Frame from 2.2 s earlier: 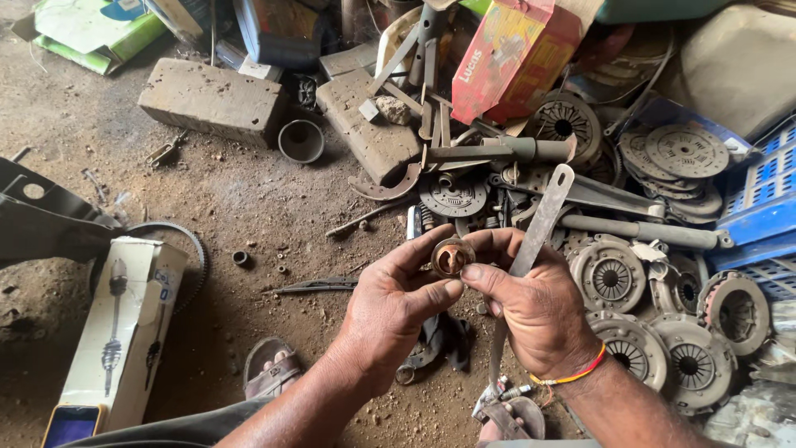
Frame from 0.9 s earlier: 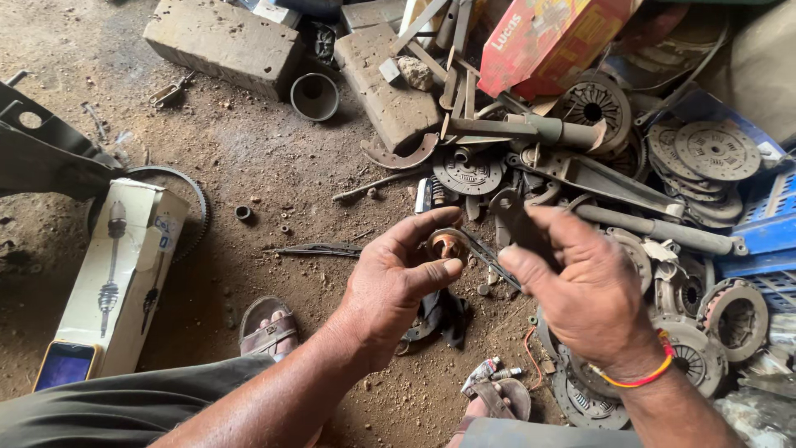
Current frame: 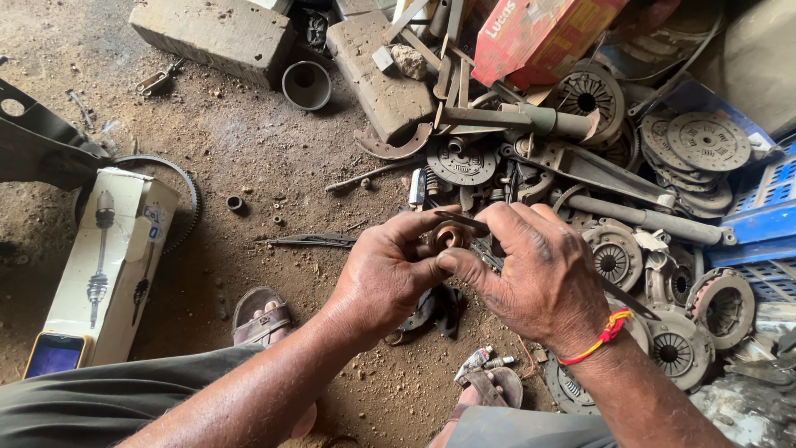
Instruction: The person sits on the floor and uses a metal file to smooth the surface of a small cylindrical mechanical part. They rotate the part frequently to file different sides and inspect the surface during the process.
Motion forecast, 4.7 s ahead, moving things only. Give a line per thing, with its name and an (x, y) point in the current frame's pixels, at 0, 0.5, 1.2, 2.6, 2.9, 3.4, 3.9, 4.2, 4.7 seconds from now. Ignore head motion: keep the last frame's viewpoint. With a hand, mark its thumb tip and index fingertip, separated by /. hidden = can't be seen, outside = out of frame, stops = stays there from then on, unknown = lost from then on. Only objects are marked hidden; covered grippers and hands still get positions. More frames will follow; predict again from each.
left hand: (460, 258)/(456, 215) (457, 260)/(457, 214) (461, 253)/(461, 212) (456, 265)/(463, 233) (455, 261)/(471, 234) (445, 259)/(471, 248) (419, 233)/(469, 220) (411, 226)/(443, 215) (418, 223)/(446, 224)
right hand: (440, 264)/(483, 234) (438, 254)/(491, 249) (440, 253)/(499, 236) (443, 253)/(491, 243) (452, 257)/(499, 246) (446, 258)/(490, 240) (447, 248)/(470, 231) (445, 249)/(476, 227) (439, 250)/(482, 239)

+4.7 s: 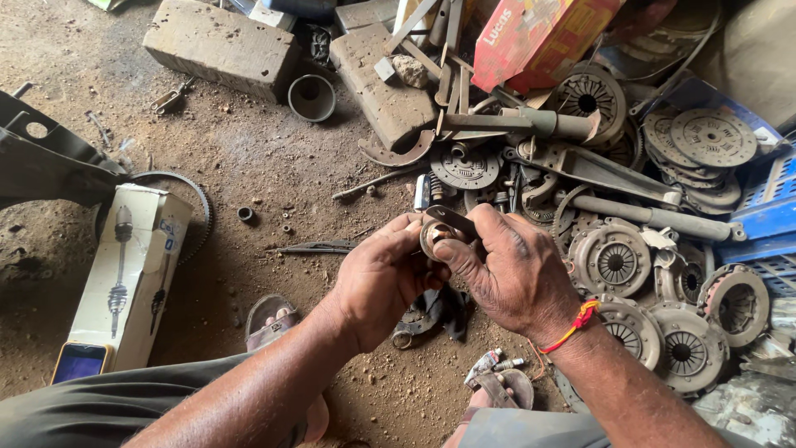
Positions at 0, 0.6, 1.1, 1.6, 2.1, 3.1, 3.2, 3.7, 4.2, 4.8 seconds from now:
flat metal file: (465, 225) (462, 226) (463, 234) (463, 228) (468, 229) (467, 232) (467, 233) (469, 235) (468, 228) (467, 246)
left hand: (416, 224)/(443, 224) (415, 230)/(439, 227) (412, 228)/(439, 221) (416, 226)/(440, 222) (417, 222)/(439, 227) (419, 214)/(439, 235) (415, 214)/(436, 229) (417, 215)/(435, 235) (420, 218)/(440, 240) (421, 217)/(440, 244)
right hand: (435, 248)/(478, 237) (432, 256)/(470, 235) (433, 250)/(469, 242) (434, 250)/(477, 242) (437, 247)/(474, 240) (437, 251)/(475, 245) (440, 250)/(471, 249) (435, 254)/(472, 250) (428, 270)/(471, 238) (430, 261)/(461, 244)

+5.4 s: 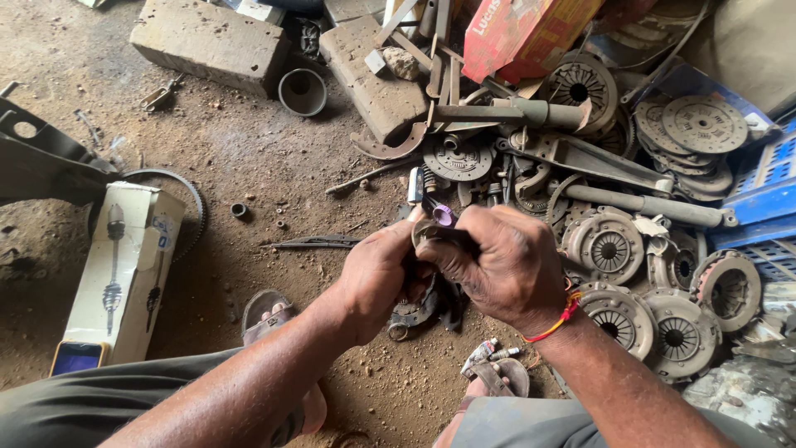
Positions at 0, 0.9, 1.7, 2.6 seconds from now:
right hand: (417, 255)/(454, 237) (415, 274)/(457, 236) (422, 254)/(463, 233) (416, 262)/(460, 246)

